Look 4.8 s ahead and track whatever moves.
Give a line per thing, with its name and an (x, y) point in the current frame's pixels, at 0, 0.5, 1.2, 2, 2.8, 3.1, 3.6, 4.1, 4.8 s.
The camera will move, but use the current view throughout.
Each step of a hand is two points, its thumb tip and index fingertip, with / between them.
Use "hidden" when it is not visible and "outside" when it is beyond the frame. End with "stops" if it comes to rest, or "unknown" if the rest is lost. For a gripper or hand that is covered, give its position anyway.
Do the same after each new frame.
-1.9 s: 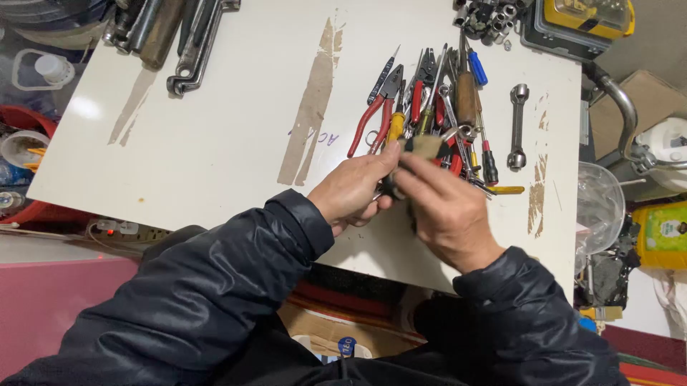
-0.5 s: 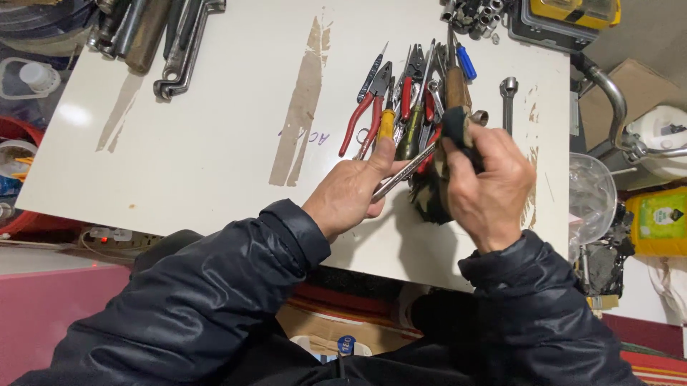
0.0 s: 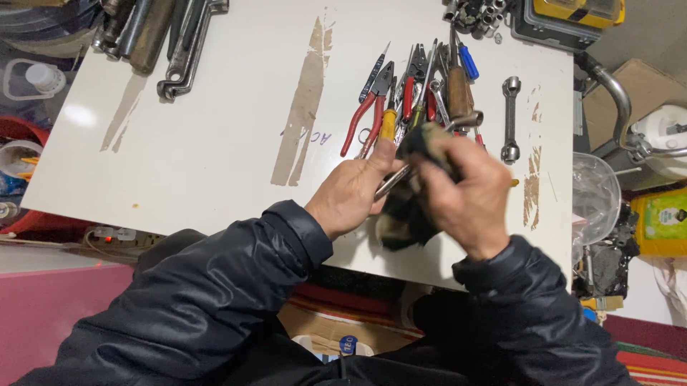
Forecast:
silver socket-end wrench: (404, 172) (422, 138) (424, 143) (433, 140) (425, 154) (425, 170) (425, 166) (430, 174) (429, 174)
black and tan striped cloth: (413, 193) (384, 200) (384, 201) (393, 189) (479, 146) (449, 166) (450, 178) (458, 179) (461, 175)
left hand: (395, 138)/(392, 217) (376, 134)/(393, 194) (375, 133)/(399, 189) (372, 126)/(387, 190) (407, 180)/(423, 169) (407, 193)/(419, 178) (404, 181)/(417, 167) (407, 206)/(420, 182) (414, 196)/(426, 181)
right hand: (417, 159)/(424, 146) (380, 193)/(383, 189) (381, 194)/(381, 189) (384, 181)/(390, 173) (507, 120)/(510, 115) (463, 142)/(461, 131) (469, 148)/(468, 139) (481, 127)/(477, 127) (483, 128)/(480, 133)

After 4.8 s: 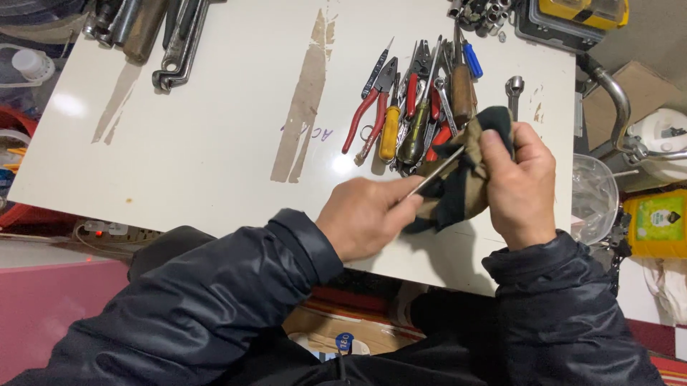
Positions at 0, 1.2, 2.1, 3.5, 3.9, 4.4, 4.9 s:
silver socket-end wrench: (433, 176) (440, 179) (435, 166) (446, 182) (450, 180) (451, 182) (442, 184)
black and tan striped cloth: (464, 177) (462, 190) (483, 155) (482, 154) (479, 170) (487, 161) (483, 174)
left hand: (418, 198)/(430, 183) (404, 210)/(423, 181) (411, 184)/(420, 191) (417, 192)/(448, 200) (414, 188)/(447, 202) (415, 189)/(450, 203) (421, 201)/(413, 227)
right hand: (488, 130)/(485, 135) (489, 125)/(486, 136) (545, 117)/(524, 115) (506, 134)/(497, 119) (535, 125)/(507, 112) (537, 131)/(510, 108) (478, 143)/(499, 155)

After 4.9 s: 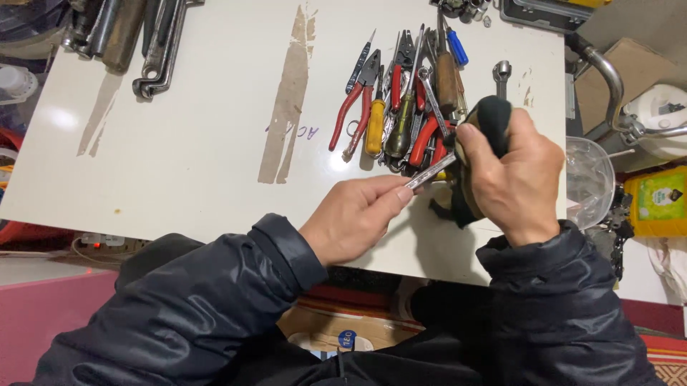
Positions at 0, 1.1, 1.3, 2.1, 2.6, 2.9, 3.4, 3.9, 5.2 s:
silver socket-end wrench: (429, 173) (430, 173) (429, 172) (401, 126) (392, 146) (381, 107) (390, 104) (414, 116) (401, 166)
black and tan striped cloth: (472, 161) (465, 180) (461, 181) (467, 150) (434, 149) (428, 161) (393, 176) (480, 134) (428, 154)
left hand: (408, 191)/(402, 218) (401, 184)/(417, 198) (402, 184)/(418, 197) (386, 163)/(393, 176) (396, 174)/(395, 167) (383, 150)/(382, 143) (387, 145)/(386, 143) (390, 147)/(402, 167) (387, 177)/(383, 191)
right hand: (465, 128)/(487, 140) (467, 142)/(482, 149) (463, 144)/(469, 135) (515, 109)/(493, 113) (478, 113)/(435, 107) (484, 115)/(459, 123) (397, 204)/(411, 136) (517, 117)/(512, 106) (434, 141)/(438, 128)

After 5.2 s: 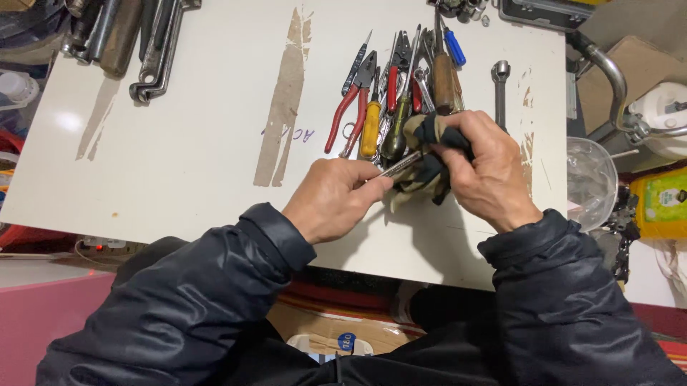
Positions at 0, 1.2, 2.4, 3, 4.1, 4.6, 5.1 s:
silver socket-end wrench: (399, 167) (415, 132) (419, 167) (411, 171) (430, 189) (420, 190) (437, 186)
black and tan striped cloth: (427, 155) (500, 114) (462, 141) (452, 147) (469, 173) (454, 158) (474, 178)
left hand: (385, 179)/(381, 193) (385, 151)/(405, 159) (396, 182)/(408, 172) (391, 189)/(397, 178) (407, 197)/(424, 195) (406, 205)/(413, 192) (407, 192)/(423, 200)
right hand: (433, 142)/(436, 129) (543, 80)/(541, 58) (459, 135)/(481, 98) (439, 146)/(456, 115) (460, 135)/(473, 110) (451, 147)/(458, 125) (474, 137)/(474, 116)

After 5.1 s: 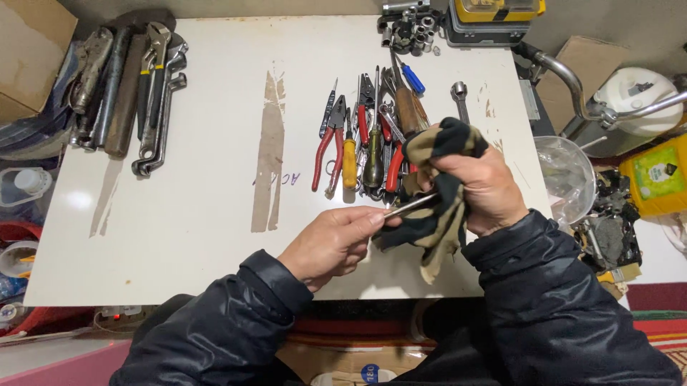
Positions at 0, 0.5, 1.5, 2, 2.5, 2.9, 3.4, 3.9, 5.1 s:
silver socket-end wrench: (406, 207) (396, 212) (394, 214) (409, 209) (393, 210) (390, 183) (392, 189) (383, 180) (386, 190)
black and tan striped cloth: (435, 195) (425, 193) (423, 192) (438, 192) (424, 187) (440, 157) (435, 187) (446, 165) (431, 148)
left hand: (381, 217)/(399, 221) (378, 221)/(386, 216) (376, 223)/(383, 219) (383, 218)/(397, 223) (376, 217)/(383, 217) (363, 196)/(376, 211) (361, 200)/(370, 213) (354, 195)/(365, 203) (364, 201)/(376, 215)
right hand: (427, 160)/(423, 142) (412, 180)/(415, 155) (410, 181)/(413, 154) (426, 151)/(423, 145) (414, 173)/(424, 151) (476, 119)/(447, 113) (427, 164)/(426, 127) (449, 150)/(456, 121) (421, 147)/(428, 139)

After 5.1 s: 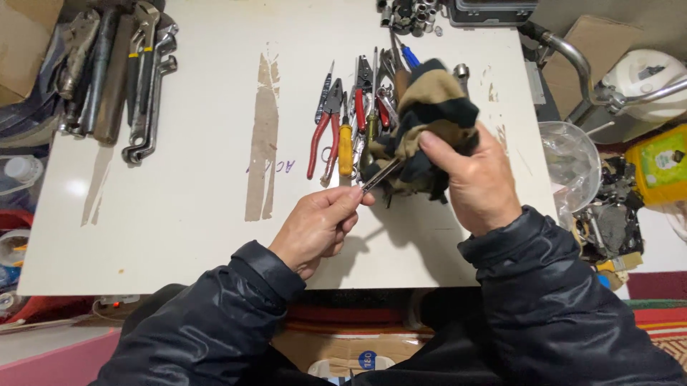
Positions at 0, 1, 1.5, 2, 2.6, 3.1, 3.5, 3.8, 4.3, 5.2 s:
silver socket-end wrench: (381, 176) (401, 194) (392, 195) (394, 201) (398, 196) (386, 173) (377, 166) (374, 166) (365, 161) (370, 163)
black and tan striped cloth: (427, 131) (436, 163) (426, 173) (419, 179) (427, 174) (442, 151) (434, 155) (415, 165) (401, 181) (417, 163)
left hand: (359, 187)/(370, 202) (375, 202)/(390, 219) (370, 206)/(377, 214) (373, 207)/(380, 208) (376, 201)/(384, 214) (358, 189)/(368, 210) (348, 182)/(358, 205) (349, 183)/(359, 203) (342, 181)/(355, 198) (343, 184)/(353, 199)
right hand: (417, 131)/(424, 121) (427, 139)/(423, 107) (415, 156)/(409, 131) (414, 176)/(415, 158) (411, 134)/(410, 118) (463, 103)/(437, 122) (448, 131)/(459, 101) (413, 154)/(414, 128) (403, 161)/(404, 153) (418, 131)/(417, 117)

